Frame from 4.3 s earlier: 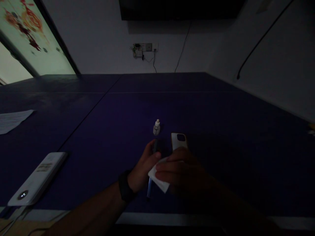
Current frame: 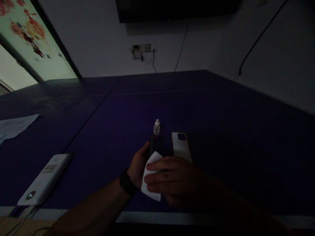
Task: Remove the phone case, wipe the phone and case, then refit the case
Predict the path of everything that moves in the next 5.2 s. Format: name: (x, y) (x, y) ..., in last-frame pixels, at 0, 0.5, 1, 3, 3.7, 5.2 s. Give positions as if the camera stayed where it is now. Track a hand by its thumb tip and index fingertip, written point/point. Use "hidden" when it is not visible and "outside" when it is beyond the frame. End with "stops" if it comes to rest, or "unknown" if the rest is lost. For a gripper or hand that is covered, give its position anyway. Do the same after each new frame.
blue smartphone: (153, 156) (153, 154) (152, 164) (147, 158) (156, 161) (158, 163)
white cleaning wipe: (152, 176) (152, 177) (154, 160) (149, 186) (155, 147) (152, 171)
left hand: (153, 144)/(159, 155) (152, 144)/(159, 156) (154, 144)/(162, 155) (145, 137)/(159, 142) (146, 141)/(160, 141) (150, 145)/(164, 148)
right hand: (162, 187)/(148, 186) (160, 191)/(148, 186) (163, 172)/(149, 169) (148, 189)/(146, 187) (162, 153)/(153, 145) (153, 172)/(152, 170)

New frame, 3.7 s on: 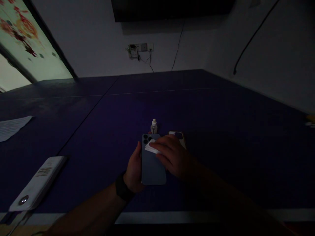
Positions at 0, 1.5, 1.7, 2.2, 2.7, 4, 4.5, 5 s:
blue smartphone: (153, 161) (156, 163) (157, 164) (154, 161) (150, 156) (154, 161) (156, 162) (158, 165)
white cleaning wipe: (152, 147) (149, 170) (156, 157) (159, 166) (165, 166) (159, 172) (161, 161) (162, 139)
left hand: (143, 141)/(157, 141) (148, 145)/(161, 147) (147, 144)/(159, 143) (145, 142)/(159, 143) (141, 140)/(155, 139) (145, 143)/(158, 143) (145, 143)/(160, 142) (148, 145)/(168, 156)
right hand: (158, 152)/(149, 145) (150, 172)/(149, 170) (152, 162)/(150, 161) (155, 169)/(154, 168) (162, 167)/(159, 167) (158, 171)/(157, 171) (161, 162)/(158, 162) (163, 141)/(158, 140)

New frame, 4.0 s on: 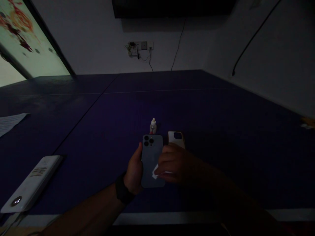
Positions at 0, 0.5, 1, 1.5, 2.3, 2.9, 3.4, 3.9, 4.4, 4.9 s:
blue smartphone: (153, 161) (154, 162) (157, 165) (158, 168) (157, 167) (157, 167) (157, 166) (158, 169) (160, 170) (159, 171)
white cleaning wipe: (157, 172) (160, 162) (161, 139) (158, 139) (159, 141) (154, 147) (157, 143) (154, 146) (162, 137) (158, 138)
left hand: (144, 143)/(157, 143) (144, 143)/(158, 141) (146, 145)/(167, 156) (147, 145)/(166, 158) (146, 146)/(166, 158) (146, 145)/(164, 148) (147, 145)/(165, 149) (149, 147)/(166, 159) (150, 147)/(170, 163) (151, 148)/(168, 163)
right hand: (157, 171)/(155, 171) (159, 162)/(157, 162) (162, 141)/(157, 140) (160, 144)/(156, 145) (158, 148)/(155, 149) (158, 151)/(154, 152) (156, 150)/(153, 151) (157, 150)/(152, 151) (165, 138)/(163, 139) (159, 144)/(155, 146)

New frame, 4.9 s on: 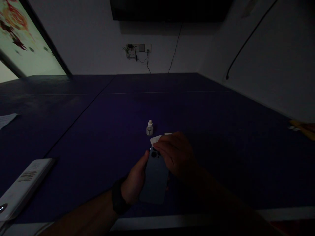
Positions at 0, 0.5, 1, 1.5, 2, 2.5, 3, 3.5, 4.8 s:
blue smartphone: (156, 174) (155, 173) (155, 171) (155, 171) (158, 177) (156, 177) (148, 169) (146, 166) (148, 162)
white cleaning wipe: (156, 140) (155, 142) (162, 143) (159, 140) (156, 145) (162, 146) (158, 138) (152, 159) hidden
left hand: (148, 150)/(166, 166) (146, 150)/(166, 164) (145, 148)/(165, 157) (144, 148)/(165, 162) (148, 152)/(169, 159) (146, 151)/(168, 157) (145, 145)/(158, 154) (143, 145)/(155, 156) (141, 144)/(156, 144)
right hand: (156, 147)/(152, 148) (157, 148)/(154, 150) (162, 148)/(159, 150) (161, 147)/(157, 148) (162, 145)/(157, 147) (165, 145)/(163, 149) (162, 149)/(155, 147) (158, 168)/(151, 168) unknown

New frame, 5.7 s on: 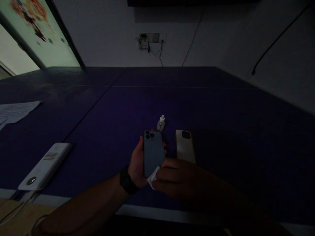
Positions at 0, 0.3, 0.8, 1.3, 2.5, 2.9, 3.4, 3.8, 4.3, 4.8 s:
blue smartphone: (154, 154) (154, 153) (164, 166) (164, 170) (152, 149) (152, 151) (152, 150) (151, 151) (157, 152) (163, 153)
white cleaning wipe: (154, 178) (157, 175) hidden hidden (177, 125) (173, 128) (171, 130) (173, 125) stops
white phone case: (185, 146) (185, 146) (185, 146) (185, 146) (185, 146) (185, 146) (185, 146) (187, 149) (181, 160) (180, 158)
left hand: (144, 136)/(161, 139) (145, 135)/(162, 138) (154, 141)/(177, 153) (157, 143)/(179, 162) (146, 132)/(158, 132) (146, 132)/(156, 131) (146, 132)/(160, 134) (147, 133)/(157, 131) (157, 137)/(159, 133) (167, 151)/(155, 129)
right hand: (161, 189)/(158, 193) (163, 186)/(162, 189) (175, 135)/(171, 135) (170, 139)/(164, 139) (174, 121)/(177, 120) (171, 127)/(171, 124) (167, 132)/(167, 126) (188, 134)/(187, 134) (177, 133)/(177, 135) (170, 134)/(170, 133)

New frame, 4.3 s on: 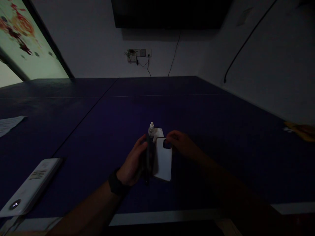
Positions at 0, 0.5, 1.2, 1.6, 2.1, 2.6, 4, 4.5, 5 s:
blue smartphone: (149, 157) (154, 157) (156, 155) (153, 156) (153, 157) (159, 154) (151, 149) (151, 151) (162, 150)
white phone case: (163, 159) (156, 156) (159, 155) (155, 156) (156, 157) (161, 153) (152, 147) (152, 150) (163, 148)
left hand: (147, 143)/(150, 139) (158, 156)/(146, 135) (151, 144)/(152, 135) (148, 144)/(153, 148) (150, 144)/(151, 151) (156, 149)/(158, 149) (144, 144)/(150, 141) (149, 153)/(155, 146) (160, 159)/(159, 144)
right hand: (166, 138)/(167, 139) (159, 139)/(160, 138) (163, 137)/(164, 133) (159, 138)/(157, 136) (160, 139)/(157, 140) (165, 134)/(163, 137) (155, 147)/(151, 146) (159, 148)/(155, 152) (174, 132)/(168, 138)

